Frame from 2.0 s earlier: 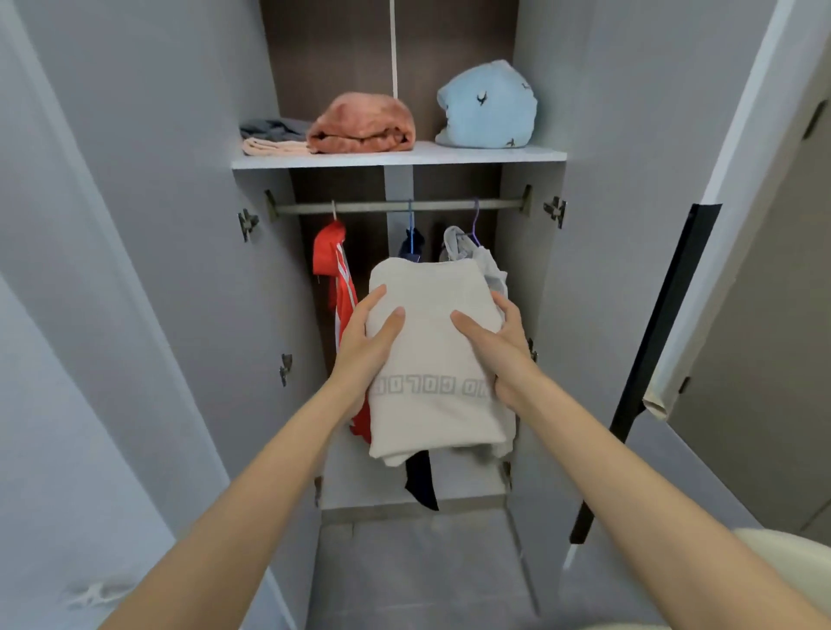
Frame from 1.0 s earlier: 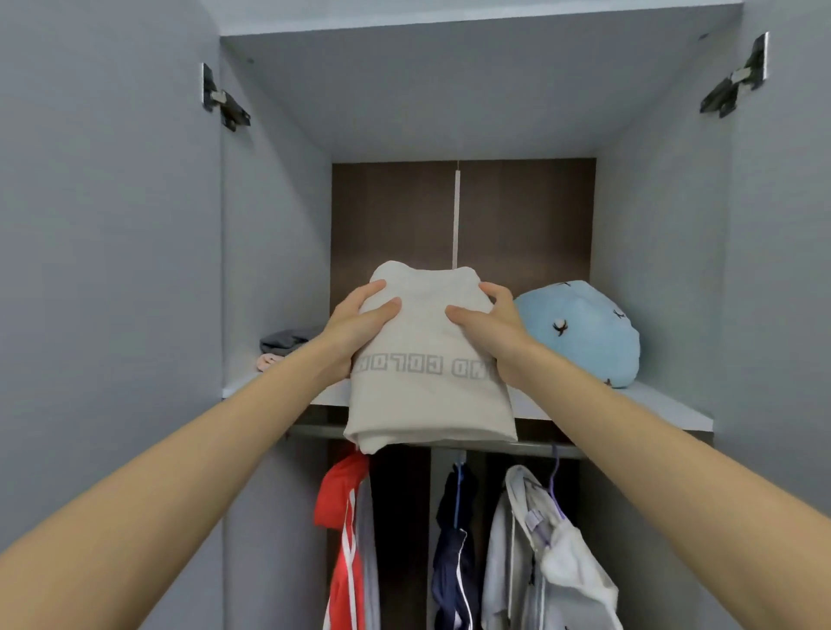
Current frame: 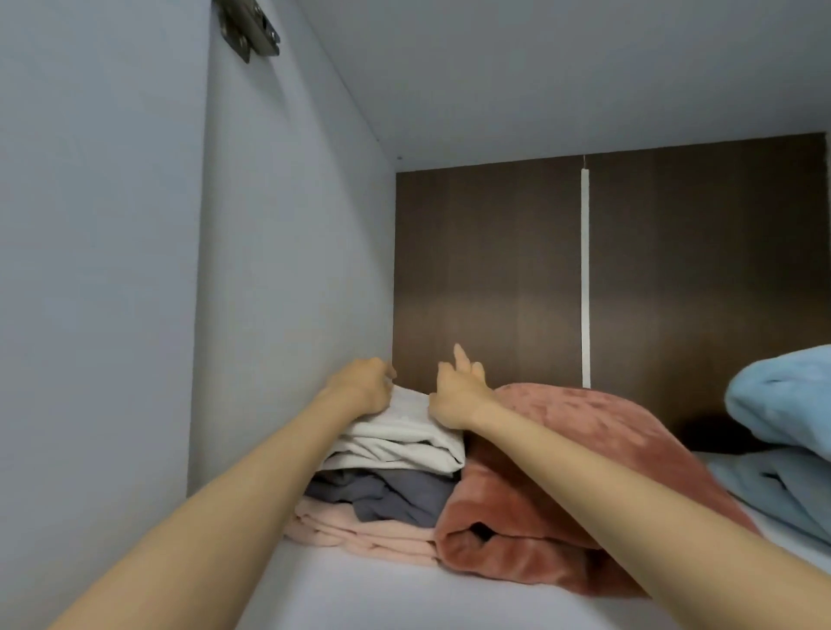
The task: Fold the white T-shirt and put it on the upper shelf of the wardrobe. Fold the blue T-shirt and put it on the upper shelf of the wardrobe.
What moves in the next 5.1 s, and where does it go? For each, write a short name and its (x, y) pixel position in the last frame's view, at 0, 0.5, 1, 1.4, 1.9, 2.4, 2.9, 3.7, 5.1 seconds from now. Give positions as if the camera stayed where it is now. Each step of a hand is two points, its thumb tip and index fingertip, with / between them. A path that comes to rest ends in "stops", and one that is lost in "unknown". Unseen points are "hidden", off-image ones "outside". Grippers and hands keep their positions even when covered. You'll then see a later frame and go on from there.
folded white T-shirt with lettering: (404, 427) (380, 469) (380, 469) (380, 469) (380, 469) hidden hidden hidden hidden
left hand: (384, 380)/(390, 372) (389, 390)/(387, 359) (591, 505)/(570, 431) unknown
right hand: (439, 394)/(449, 365) (438, 397)/(443, 376) (704, 523)/(665, 463) unknown

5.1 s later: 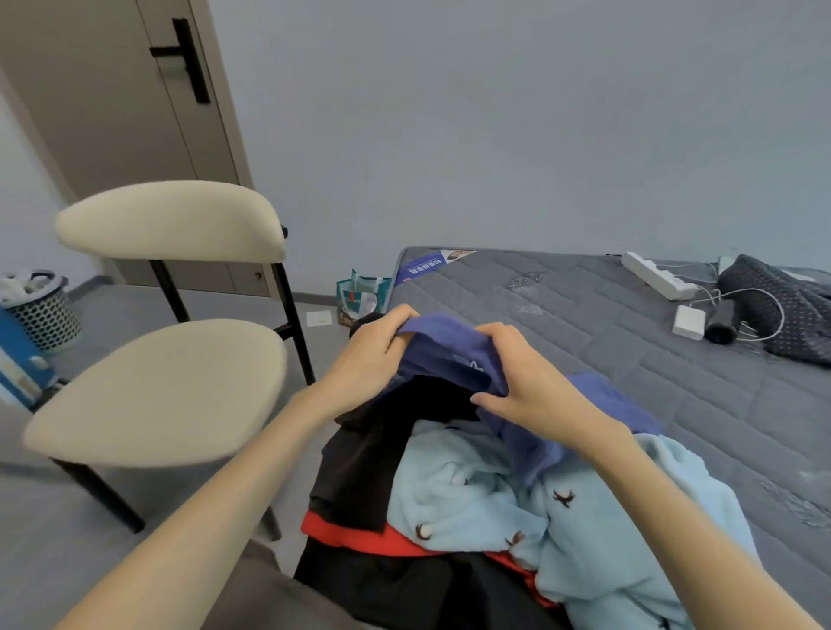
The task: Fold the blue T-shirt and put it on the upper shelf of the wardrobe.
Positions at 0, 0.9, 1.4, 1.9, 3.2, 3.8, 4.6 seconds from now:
blue T-shirt with leaf embroidery: (500, 396) (119, 417) (82, 450) (49, 489) (38, 428) (36, 458) outside
left hand: (407, 329)/(419, 336) outside outside outside outside outside outside
right hand: (474, 388)/(471, 349) outside outside outside outside outside (43, 458)/(34, 463)

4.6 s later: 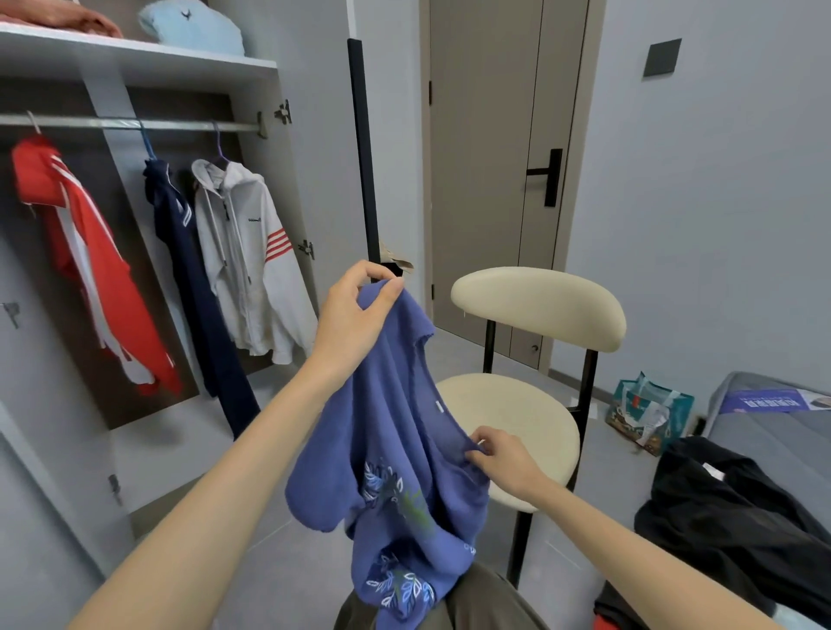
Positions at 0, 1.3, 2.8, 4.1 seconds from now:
blue T-shirt with leaf embroidery: (396, 461) (414, 478) (519, 427) (492, 467)
left hand: (396, 276)/(398, 283) (338, 348)/(321, 363) (384, 120)/(387, 99) (447, 371)/(451, 373)
right hand: (474, 453)/(470, 453) (538, 370)/(526, 356) (707, 104)/(686, 96) (545, 382)/(541, 390)

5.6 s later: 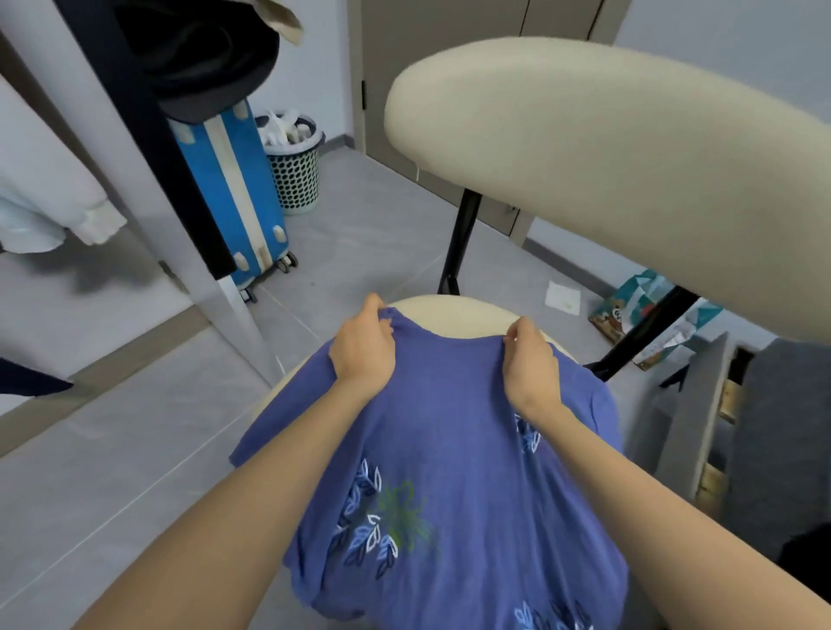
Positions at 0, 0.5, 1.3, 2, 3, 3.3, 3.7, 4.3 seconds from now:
blue T-shirt with leaf embroidery: (448, 494) (461, 507) (462, 511) (487, 532) (482, 525) (496, 535) (528, 548) (477, 558)
left hand: (376, 314)/(378, 314) (345, 398)/(353, 363) (224, 410)/(220, 412) (398, 441)/(410, 414) (542, 476)/(511, 417) (548, 477)/(519, 416) (541, 477)/(526, 426) (546, 492)/(515, 497)
right hand: (524, 348)/(512, 348) (446, 407)/(424, 370) (368, 411)/(379, 367) (464, 410)/(449, 383) (602, 425)/(612, 418) (661, 430)/(681, 448) (661, 428)/(656, 441) (638, 522)/(615, 506)

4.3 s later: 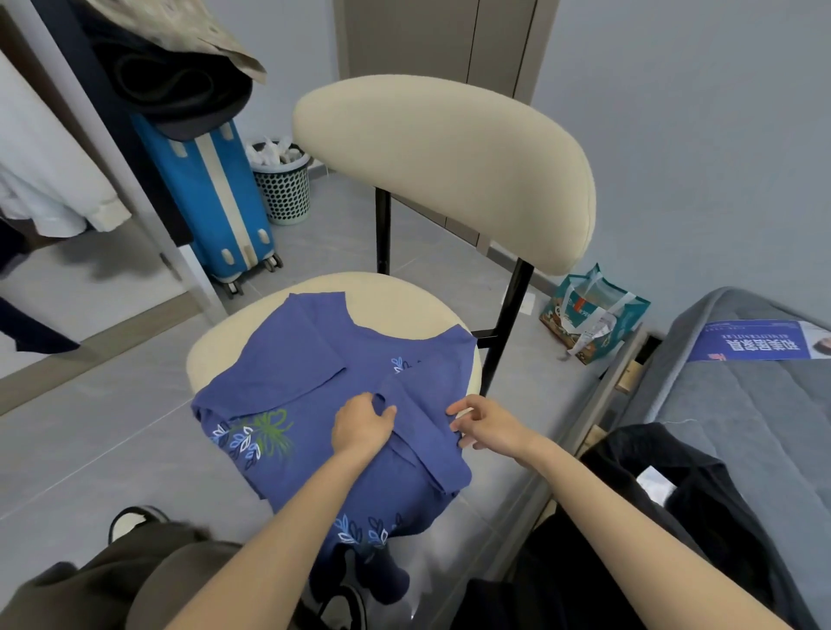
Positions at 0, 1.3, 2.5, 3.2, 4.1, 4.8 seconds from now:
blue T-shirt with leaf embroidery: (331, 442) (350, 435) (342, 428) (334, 384) (339, 421) (338, 432)
left hand: (394, 401)/(375, 408) (388, 482)/(397, 456) (314, 348)/(330, 281) (282, 251)/(273, 249) (231, 409)/(261, 390) (245, 330)/(231, 335)
right hand: (458, 424)/(449, 416) (481, 389)/(482, 385) (436, 380)/(455, 335) (436, 275)/(436, 268) (447, 403)/(432, 397) (431, 362)/(464, 355)

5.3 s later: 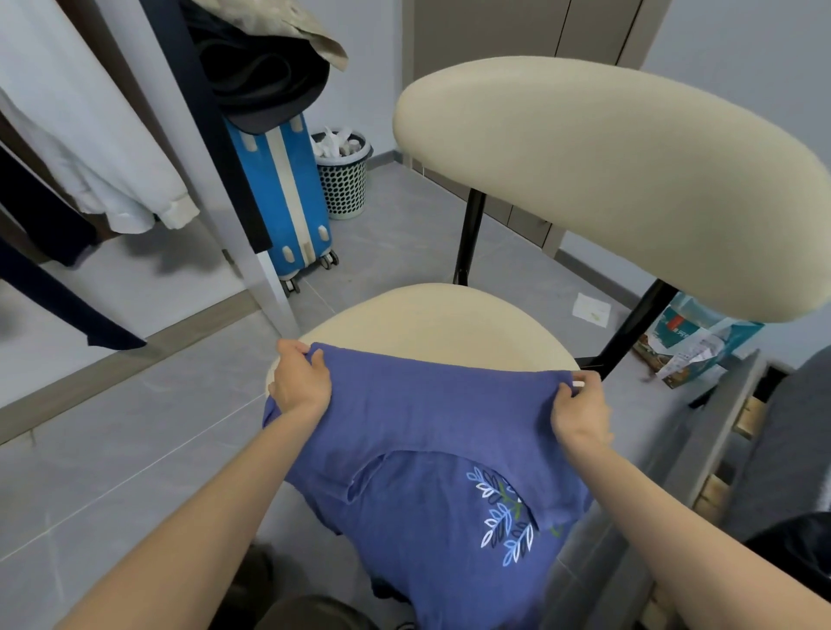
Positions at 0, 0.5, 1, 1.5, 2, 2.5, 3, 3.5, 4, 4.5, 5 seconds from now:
blue T-shirt with leaf embroidery: (435, 468) (441, 467) (442, 429) (445, 428) (449, 460) (454, 485) (443, 477) (439, 471) (428, 390) (444, 397) (457, 429)
left hand: (314, 349)/(306, 352) (355, 371)/(376, 342) (334, 297)/(347, 289) (346, 309)/(364, 289) (321, 432)/(347, 401) (387, 523)/(378, 473) (430, 465)/(415, 415) (361, 391)/(371, 350) (340, 309)/(351, 298) (341, 389)/(347, 385) (390, 443)/(370, 437)
right hand: (570, 385)/(570, 380) (533, 395)/(520, 357) (559, 314)/(544, 315) (585, 330)/(570, 317) (594, 459)/(577, 452) (562, 516)/(556, 487) (477, 483)/(480, 433) (517, 400)/(510, 368) (522, 318)/(516, 317) (547, 392)/(551, 390) (561, 453)/(558, 425)

